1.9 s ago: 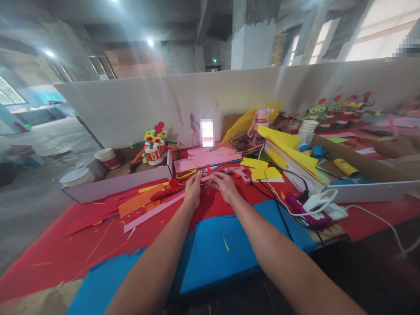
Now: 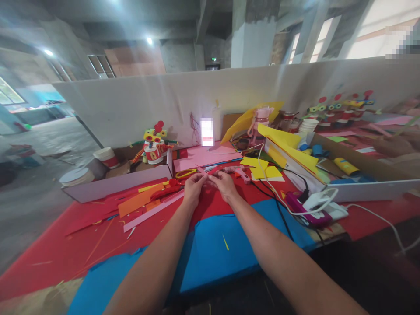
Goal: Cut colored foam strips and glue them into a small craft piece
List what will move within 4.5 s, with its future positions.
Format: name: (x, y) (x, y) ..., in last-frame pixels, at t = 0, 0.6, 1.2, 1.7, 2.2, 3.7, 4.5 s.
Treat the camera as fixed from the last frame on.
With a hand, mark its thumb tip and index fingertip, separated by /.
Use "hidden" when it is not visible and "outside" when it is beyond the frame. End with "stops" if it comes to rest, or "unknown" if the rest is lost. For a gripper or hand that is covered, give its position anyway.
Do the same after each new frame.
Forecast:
right hand: (208, 176)/(210, 176) (210, 174)/(213, 177) (210, 174)/(214, 175) (217, 168)/(218, 171) (210, 176)/(213, 177) (208, 177)/(210, 176) (212, 172)/(215, 173)

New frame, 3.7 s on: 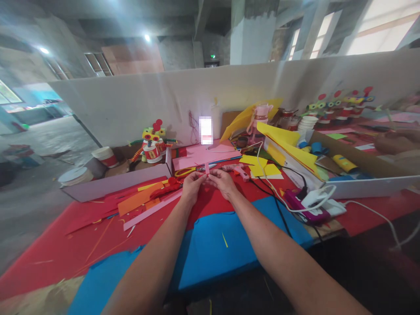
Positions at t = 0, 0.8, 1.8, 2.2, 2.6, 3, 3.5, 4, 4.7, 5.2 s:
right hand: (207, 175)/(209, 174) (210, 171)/(214, 171) (207, 175)/(210, 174) (208, 173)/(210, 174) (216, 165)/(214, 172) (209, 173)/(211, 175) (208, 172)/(210, 174) (208, 173)/(208, 174) (208, 171)/(207, 173) (206, 175)/(206, 173)

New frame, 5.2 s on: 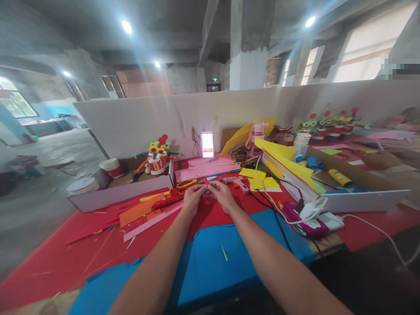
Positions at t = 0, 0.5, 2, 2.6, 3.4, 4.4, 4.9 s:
right hand: (207, 186)/(208, 185) (207, 188)/(211, 188) (211, 189)/(216, 188) (210, 187)/(216, 188) (212, 185)/(217, 187) (214, 184)/(215, 185) (213, 185)/(213, 185)

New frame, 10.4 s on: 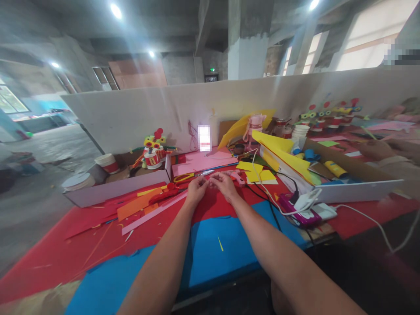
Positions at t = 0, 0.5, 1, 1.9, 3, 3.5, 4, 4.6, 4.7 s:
pink hot glue gun: (236, 177) (236, 177) (236, 177) (236, 177) (233, 175) (227, 166) (223, 168) (220, 174) (220, 175)
left hand: (211, 181)/(207, 187) (210, 181)/(206, 185) (210, 180)/(208, 180) (212, 183)/(209, 183) (213, 181)/(209, 182) (212, 180)/(208, 181) (208, 179)/(204, 180) stops
right hand: (209, 179)/(211, 178) (209, 180)/(212, 180) (210, 178)/(212, 177) (210, 181)/(212, 181) (237, 181)/(237, 174) (231, 176)/(232, 172) (223, 176)/(224, 178) (221, 181)/(222, 182) (221, 182)/(222, 183)

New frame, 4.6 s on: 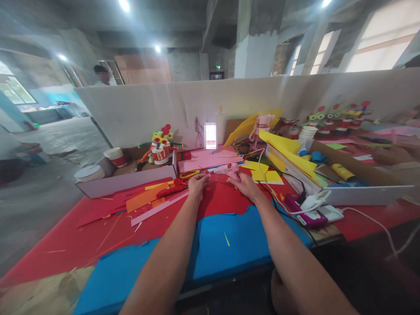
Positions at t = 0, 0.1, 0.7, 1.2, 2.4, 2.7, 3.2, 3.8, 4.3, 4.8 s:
pink hot glue gun: (228, 171) (228, 172) (228, 171) (228, 172) (229, 172) (230, 171) (234, 174) (241, 177) stops
right hand: (228, 178)/(228, 180) (228, 179)/(228, 180) (228, 180)/(228, 178) (228, 179)/(228, 178) (229, 178)/(229, 176) (230, 178)/(231, 177) (233, 178)/(235, 181) (212, 180)/(211, 172) (215, 177)/(213, 174) (216, 177)/(213, 174)

